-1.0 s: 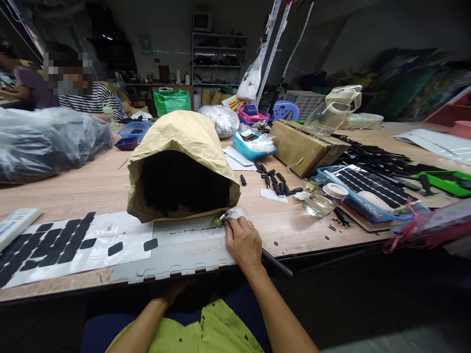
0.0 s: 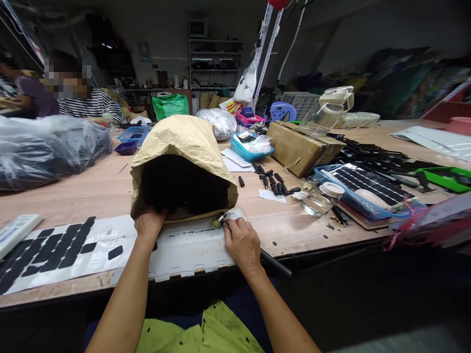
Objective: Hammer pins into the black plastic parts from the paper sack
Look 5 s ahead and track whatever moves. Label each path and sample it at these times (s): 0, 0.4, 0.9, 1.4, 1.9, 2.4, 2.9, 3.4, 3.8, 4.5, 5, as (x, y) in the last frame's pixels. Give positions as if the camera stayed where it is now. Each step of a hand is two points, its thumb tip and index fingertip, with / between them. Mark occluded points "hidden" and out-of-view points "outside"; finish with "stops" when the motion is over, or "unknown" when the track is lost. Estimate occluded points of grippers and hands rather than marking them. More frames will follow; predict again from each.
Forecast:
small hammer with yellow-green face and black handle: (251, 246) (251, 247) (252, 247) (244, 246) (224, 256) (251, 248) (254, 244) stops
black plastic part: hidden (188, 228) (192, 234) (191, 233) (190, 233) (191, 235) (223, 324) hidden hidden hidden hidden
right hand: (228, 227)/(227, 222) (228, 227)/(227, 222) (228, 228)/(227, 222) (224, 228)/(220, 221) (205, 237)/(199, 232) (231, 226)/(226, 221) (231, 226)/(229, 220) (232, 226)/(229, 220) (231, 226)/(229, 221) (231, 226)/(229, 221) (234, 227)/(234, 227)

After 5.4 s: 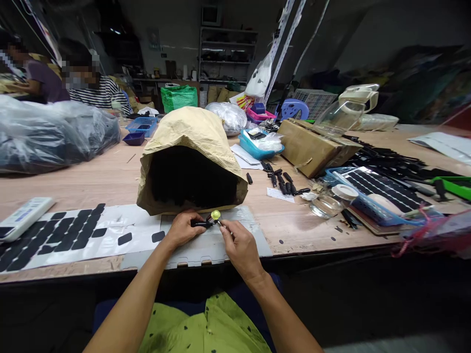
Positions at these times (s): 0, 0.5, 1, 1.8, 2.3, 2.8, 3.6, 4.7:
small hammer with yellow-green face and black handle: (241, 244) (236, 244) (255, 234) (254, 232) (255, 232) (255, 232) (255, 232) (246, 241)
right hand: (226, 227)/(219, 222) (220, 228)/(214, 220) (235, 218)/(230, 214) (234, 220)/(230, 216) (234, 220)/(230, 216) (234, 220)/(230, 216) (234, 219)/(231, 218) (228, 222)/(223, 215)

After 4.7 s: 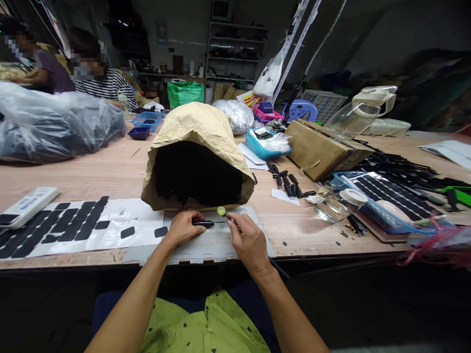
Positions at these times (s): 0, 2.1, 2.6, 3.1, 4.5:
small hammer with yellow-green face and black handle: (249, 241) (253, 228) stops

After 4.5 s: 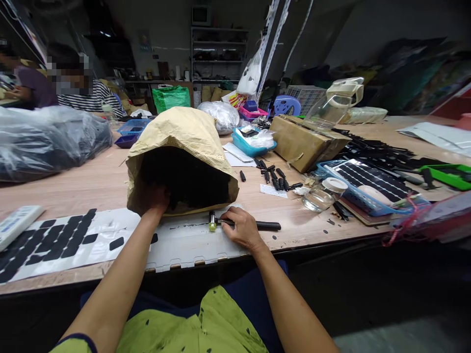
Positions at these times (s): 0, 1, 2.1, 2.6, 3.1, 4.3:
small hammer with yellow-green face and black handle: (244, 224) (234, 245) (247, 246) (250, 237) stops
black plastic part: hidden (193, 229) (194, 235) (213, 297) hidden hidden
left hand: (168, 192)/(166, 190) (197, 233)/(197, 229) (195, 239)/(197, 232) (215, 301)/(217, 298) unknown
right hand: (225, 223)/(222, 220) (215, 230)/(208, 223) (226, 229)/(220, 222) (228, 224)/(225, 220) stops

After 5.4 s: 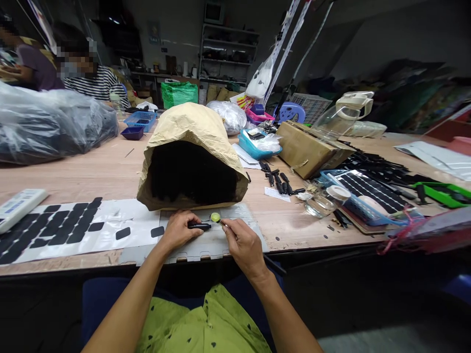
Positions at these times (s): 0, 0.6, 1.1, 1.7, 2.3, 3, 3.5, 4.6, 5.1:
small hammer with yellow-green face and black handle: (246, 245) (249, 225) (249, 226) (250, 226) (250, 225) (245, 236) (235, 243) (248, 224) (248, 224)
black plastic part: (199, 226) (228, 283) hidden hidden hidden hidden hidden hidden hidden
black plastic part: hidden hidden hidden hidden (187, 217) (201, 224) (197, 223) (225, 273) hidden
left hand: (200, 230)/(200, 224) (228, 285)/(232, 283) (213, 268)/(213, 262) (181, 195)/(175, 194) (184, 217)/(183, 215) (199, 226)/(200, 221) (201, 225)/(202, 224) (219, 273)/(221, 268) (208, 282)/(211, 276)
right hand: (227, 226)/(219, 219) (229, 217)/(226, 214) (229, 217)/(226, 214) (229, 217)/(226, 214) (229, 217)/(227, 215) (228, 217)/(221, 211) (213, 226)/(207, 221) (228, 215)/(224, 212) (227, 215)/(224, 211)

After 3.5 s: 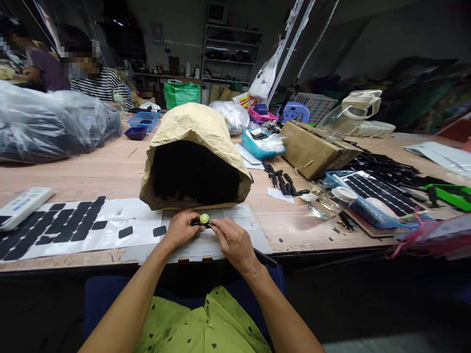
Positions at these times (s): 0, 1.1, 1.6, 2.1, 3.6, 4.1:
small hammer with yellow-green face and black handle: (238, 243) (251, 224) stops
black plastic part: (200, 223) (228, 274) hidden hidden hidden hidden
left hand: (204, 225)/(204, 223) (221, 273)/(224, 268) (210, 282)/(213, 276) (216, 281)/(217, 269) (202, 221)/(201, 216) (201, 225)/(202, 221)
right hand: (216, 226)/(210, 220) (231, 215)/(228, 211) stops

